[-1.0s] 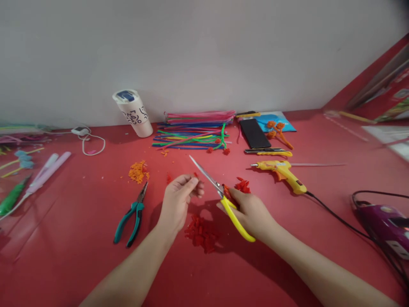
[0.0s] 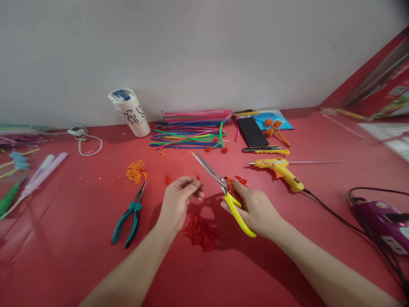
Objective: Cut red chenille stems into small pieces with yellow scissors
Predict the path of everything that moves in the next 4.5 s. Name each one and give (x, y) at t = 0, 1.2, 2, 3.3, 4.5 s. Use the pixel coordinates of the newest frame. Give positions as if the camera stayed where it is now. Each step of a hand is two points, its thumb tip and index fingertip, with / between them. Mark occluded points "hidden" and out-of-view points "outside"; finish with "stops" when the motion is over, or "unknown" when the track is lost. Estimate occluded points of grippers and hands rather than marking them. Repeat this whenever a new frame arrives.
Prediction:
yellow-handled scissors: (225, 188) (216, 193) (225, 186) (218, 195) (218, 194)
small red chenille piece: (198, 178) (186, 173) (209, 187) (187, 172) (185, 172)
left hand: (200, 183)/(200, 183) (188, 177)/(189, 177) (209, 190)/(210, 193) (189, 177)/(189, 178) (188, 176)/(190, 177)
right hand: (222, 202)/(231, 198) (217, 206)/(229, 203) (219, 197)/(223, 199) (219, 207)/(229, 203) (221, 206)/(232, 205)

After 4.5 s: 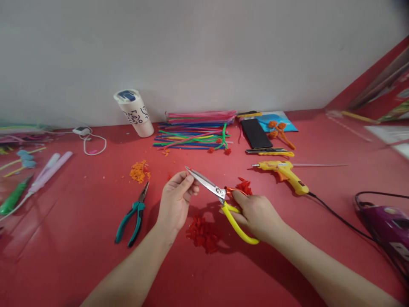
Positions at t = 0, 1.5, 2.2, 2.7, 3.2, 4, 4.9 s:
yellow-handled scissors: (222, 195) (231, 190) (221, 195) (222, 196) (222, 196) (242, 182) (242, 182)
small red chenille piece: (189, 172) (210, 185) (192, 177) (190, 174) (190, 174) (223, 199) (224, 201)
left hand: (193, 177)/(194, 178) (212, 191)/(210, 191) (193, 179)/(193, 180) (194, 179)/(193, 180) (194, 178)/(194, 179) (225, 204)/(223, 206) (226, 205)/(223, 206)
right hand: (224, 207)/(236, 207) (227, 206)/(238, 203) (222, 211)/(235, 206) (224, 207)/(235, 205) (225, 207)/(236, 206) (223, 198)/(231, 200) (227, 196)/(233, 201)

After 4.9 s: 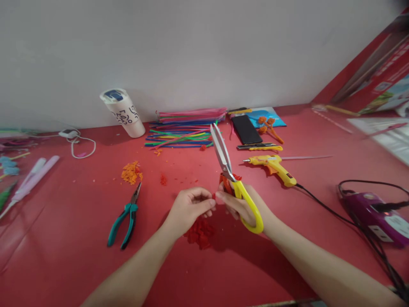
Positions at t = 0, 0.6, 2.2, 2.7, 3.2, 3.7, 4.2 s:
yellow-handled scissors: (231, 177) (213, 192) hidden (230, 179) (245, 165) (237, 169) (229, 174)
small red chenille piece: (214, 197) (184, 178) (204, 188) (215, 198) hidden hidden hidden
left hand: (216, 201)/(214, 202) (185, 180)/(184, 180) (206, 193)/(204, 195) (215, 199)/(218, 206) (198, 185)/(199, 197) (199, 207)/(206, 206) (209, 221)/(214, 226)
right hand: (217, 192)/(223, 197) (214, 203)/(224, 197) unknown

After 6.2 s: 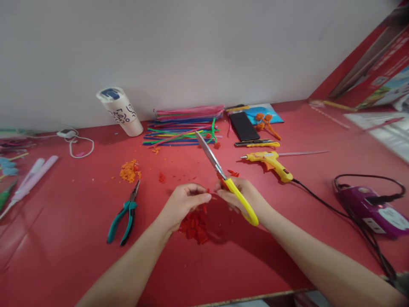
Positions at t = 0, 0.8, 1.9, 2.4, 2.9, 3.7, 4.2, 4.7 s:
yellow-handled scissors: (226, 178) (212, 188) (218, 195) (217, 197) (216, 197) (215, 198) (215, 198) (229, 174)
small red chenille piece: (209, 192) (183, 171) (184, 176) (184, 176) (182, 176) (182, 175) (182, 176) (201, 183)
left hand: (212, 196)/(209, 197) (186, 175)/(184, 176) (183, 176)/(182, 182) (182, 176)/(181, 181) (181, 176)/(180, 181) (180, 176)/(180, 180) (180, 177)/(180, 180) (200, 183)/(201, 191)
right hand: (218, 193)/(218, 194) (210, 201)/(222, 196) (218, 213)/(223, 216) (214, 213)/(226, 217) (213, 214)/(225, 218) (213, 214)/(229, 216) (211, 211)/(228, 216) (215, 190)/(217, 195)

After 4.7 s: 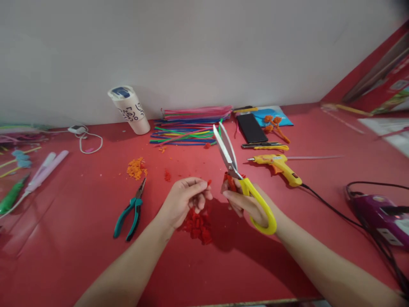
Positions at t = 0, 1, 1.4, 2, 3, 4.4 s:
yellow-handled scissors: (238, 176) (234, 179) (226, 188) (220, 189) (221, 191) (234, 179)
small red chenille piece: (209, 182) (220, 196) (212, 186) (190, 172) (189, 172) (220, 198)
left hand: (208, 183)/(209, 191) (219, 198)/(218, 196) (213, 191)/(211, 191) (193, 176)/(191, 176) (192, 176)/(191, 176) (222, 200)/(223, 202)
right hand: (223, 191)/(224, 196) (223, 195)/(224, 197) (221, 199)/(231, 199) (222, 200)/(232, 195) (221, 200)/(231, 198) (220, 195)/(223, 195)

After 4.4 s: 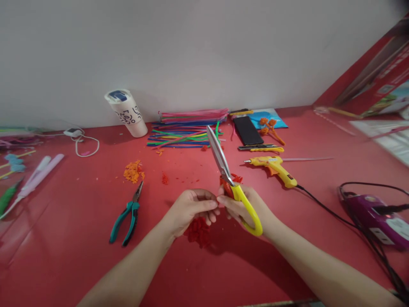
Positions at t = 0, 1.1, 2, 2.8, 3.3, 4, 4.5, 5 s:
yellow-handled scissors: (230, 182) (214, 192) (213, 193) (217, 191) (235, 180) (229, 187) (215, 191) (215, 192)
small red chenille piece: (217, 201) (186, 176) (183, 175) (184, 171) (215, 194) (211, 192) (186, 177) (184, 175)
left hand: (219, 203)/(220, 205) (186, 178)/(184, 179) (184, 177)/(182, 178) (186, 176)/(184, 176) (212, 195)/(212, 197) (212, 197)/(211, 197) (187, 177)/(185, 177) (186, 177)/(185, 176)
right hand: (217, 198)/(220, 198) (214, 204)/(227, 200) (212, 205)/(225, 200) (215, 202)/(227, 201) (220, 194)/(220, 200) (218, 199)/(226, 201) (216, 204)/(227, 200) (217, 204)/(228, 201)

